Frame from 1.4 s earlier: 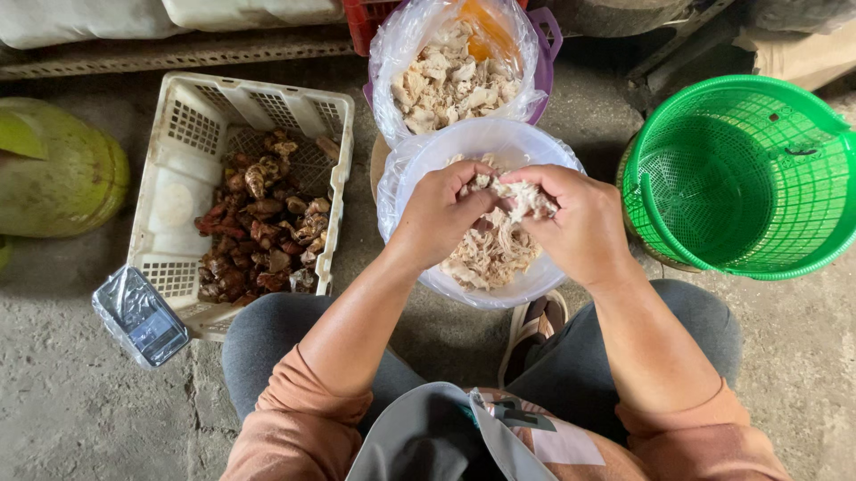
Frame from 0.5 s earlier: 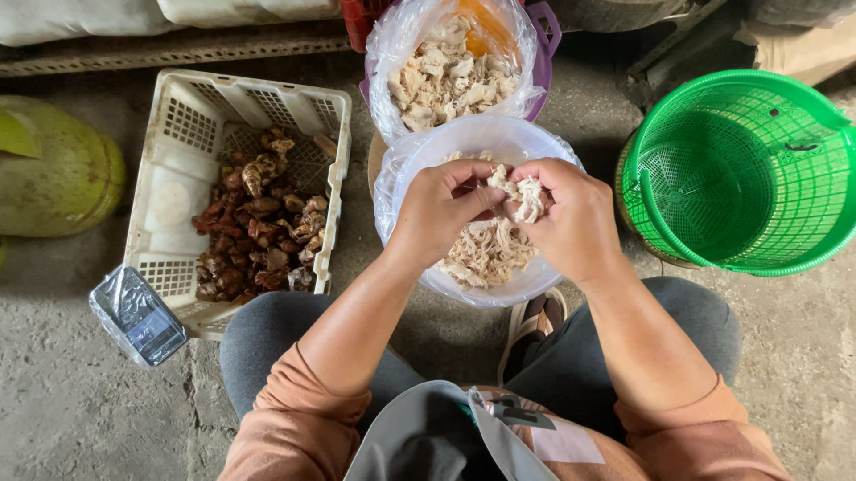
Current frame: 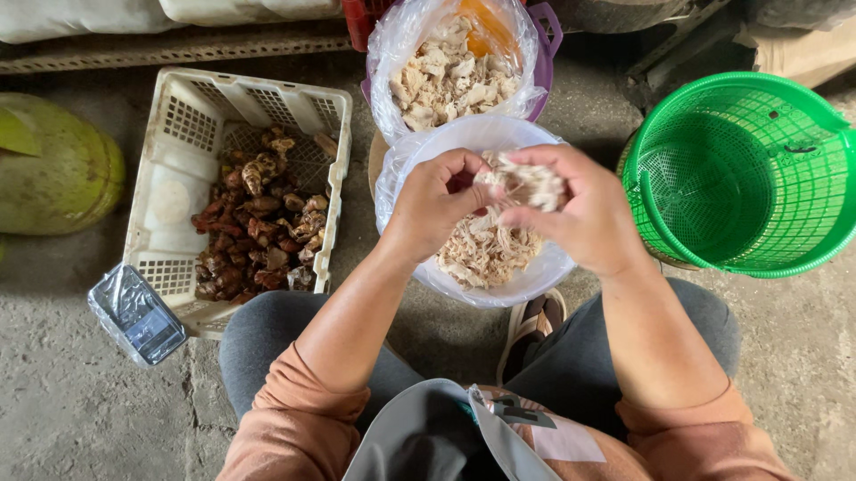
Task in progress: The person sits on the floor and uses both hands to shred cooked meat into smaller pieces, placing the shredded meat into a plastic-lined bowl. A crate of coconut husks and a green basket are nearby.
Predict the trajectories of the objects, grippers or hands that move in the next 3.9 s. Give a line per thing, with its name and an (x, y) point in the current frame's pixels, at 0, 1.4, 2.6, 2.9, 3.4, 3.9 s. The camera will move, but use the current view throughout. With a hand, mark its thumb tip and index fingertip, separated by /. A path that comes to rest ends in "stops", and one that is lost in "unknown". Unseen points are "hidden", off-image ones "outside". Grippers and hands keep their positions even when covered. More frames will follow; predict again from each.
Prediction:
pale cooked chicken piece: (524, 183) (537, 172) (502, 187) (536, 174) (532, 179) (506, 193)
left hand: (498, 191)/(491, 183) (464, 189)/(462, 184) (502, 199)/(497, 184) (498, 189)/(490, 184) (490, 191)/(486, 170) (473, 181)/(483, 168)
right hand: (507, 220)/(515, 168) (555, 188)/(533, 157) (513, 211)/(520, 192) (543, 183)/(543, 178) (529, 198)/(539, 186) (505, 223)/(499, 175)

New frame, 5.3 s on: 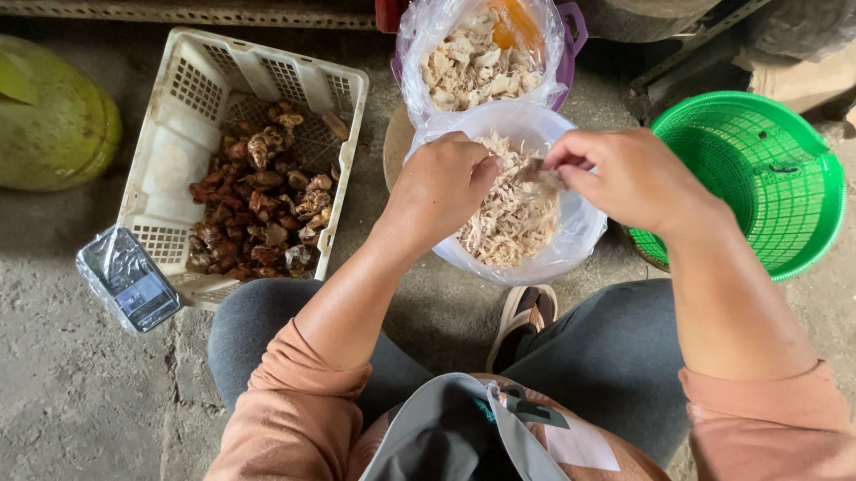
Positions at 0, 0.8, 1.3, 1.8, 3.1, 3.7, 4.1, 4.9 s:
beige cooked chicken chunk: hidden hidden hidden hidden (500, 47) (520, 174) (511, 183) (506, 183)
left hand: (496, 161)/(480, 172) (487, 159)/(484, 151) (479, 156)/(483, 154) (479, 151)/(478, 145) (457, 129)/(459, 117) (509, 154)/(534, 141) (497, 201)/(514, 156) (506, 189)/(505, 163)
right hand: (564, 172)/(550, 159) (545, 195)/(537, 170) (582, 164)/(581, 146) (509, 232)/(495, 225) (483, 54)/(473, 29) (530, 209)/(535, 146) (515, 208)/(524, 158) (532, 211)/(515, 163)

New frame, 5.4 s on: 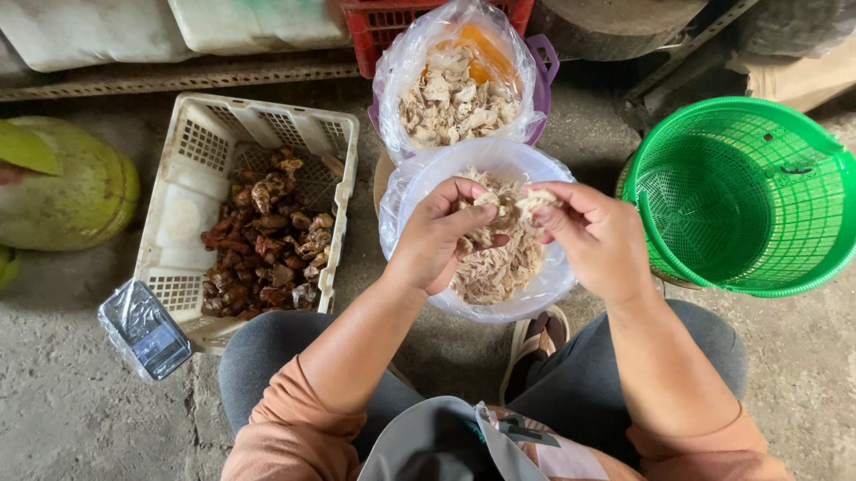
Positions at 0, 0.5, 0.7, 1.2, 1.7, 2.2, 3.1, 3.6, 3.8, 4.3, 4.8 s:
beige cooked chicken chunk: (511, 207) (496, 215) (490, 214) (499, 213) (494, 214) (500, 211) (493, 214) (510, 211) (515, 207) (514, 204) (472, 193)
left hand: (487, 206)/(485, 197) (508, 235)/(499, 196) (507, 233)/(499, 194) (505, 232)/(506, 207) (507, 224)/(503, 198) (504, 221)/(499, 205) (505, 226)/(501, 204) (504, 220)/(505, 204) (501, 215)/(500, 204) (484, 205)/(505, 188) (476, 190)/(471, 186)
right hand: (535, 210)/(529, 188) (524, 225)/(514, 200) (516, 234)/(508, 198) (543, 210)/(532, 182) (522, 221)/(514, 192) (531, 218)/(527, 202) (524, 226)/(509, 195) (527, 223)/(525, 201) (530, 220)/(522, 199) (529, 226)/(530, 198) (507, 221)/(501, 200)

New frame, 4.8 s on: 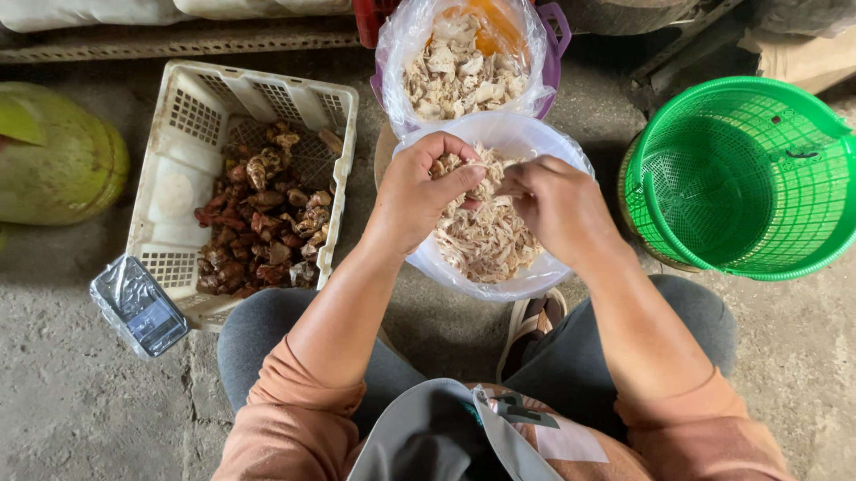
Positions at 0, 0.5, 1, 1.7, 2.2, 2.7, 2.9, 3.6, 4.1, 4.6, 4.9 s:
beige cooked chicken chunk: (475, 171) (486, 175) (519, 186) (485, 187) (469, 173) (493, 180) (496, 181) (507, 183) (512, 195) (516, 186) (511, 184)
left hand: (481, 168)/(475, 163) (483, 180)/(477, 159) (512, 202)/(513, 184) (500, 197)/(478, 189) (461, 183)/(470, 146) (488, 197)/(499, 160) (496, 199)/(496, 168) (506, 206)/(497, 158) (517, 213)/(512, 191) (510, 212)/(507, 183) (502, 198)/(507, 178)
right hand: (509, 201)/(504, 179) (536, 185)/(528, 158) (518, 191)/(527, 170) (509, 219)/(512, 184) (543, 193)/(537, 168) (523, 197)/(549, 176) (506, 215)/(511, 163) (529, 183)/(529, 165) (520, 209)/(524, 196) (542, 183)/(543, 167) (519, 207)/(524, 172)

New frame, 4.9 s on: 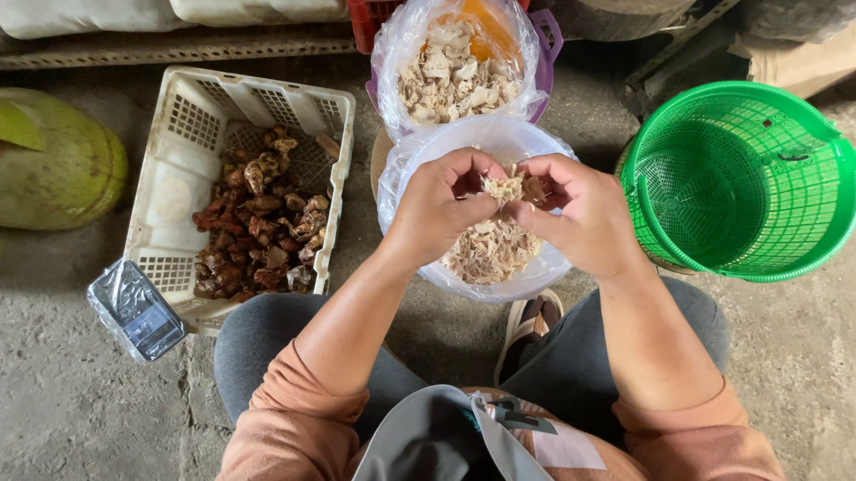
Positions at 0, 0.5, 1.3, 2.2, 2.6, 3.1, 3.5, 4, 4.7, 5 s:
beige cooked chicken chunk: (506, 187) (535, 167) (513, 184) (516, 187) (529, 181) (561, 189) (484, 171) (484, 162) (484, 152) (512, 143)
left hand: (497, 201)/(502, 181) (496, 203)/(494, 164) (497, 197)/(497, 179) (497, 200)/(488, 184) (509, 198)/(505, 173) (486, 172)/(481, 158) (494, 170)/(488, 163) (478, 161)/(475, 151) (490, 181)/(483, 137) (491, 164)/(496, 130)
right hand: (514, 209)/(518, 175) (550, 177)/(547, 147) (529, 197)/(530, 177) (528, 198)/(534, 184) (546, 190)/(539, 167) (527, 200)/(552, 192) (480, 205)/(500, 196) (494, 212)/(499, 201) (512, 170)/(496, 147) (530, 161)/(516, 129)

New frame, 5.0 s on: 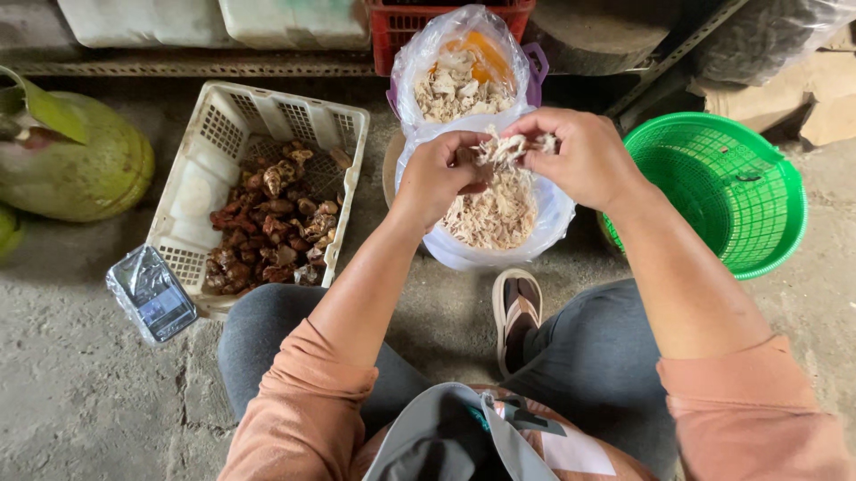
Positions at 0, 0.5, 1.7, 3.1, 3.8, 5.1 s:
beige cooked chicken chunk: (508, 147) (488, 167) (520, 164) hidden hidden hidden
left hand: (490, 165)/(494, 138) (470, 173)/(460, 148) (485, 191)/(478, 171) (481, 168)/(483, 161) (486, 200)/(486, 196) (494, 208)/(498, 188)
right hand: (524, 162)/(512, 135) (490, 190)/(483, 157) (516, 170)/(520, 153) (537, 183)/(526, 168) (499, 109)/(498, 105) (518, 212)/(520, 192)

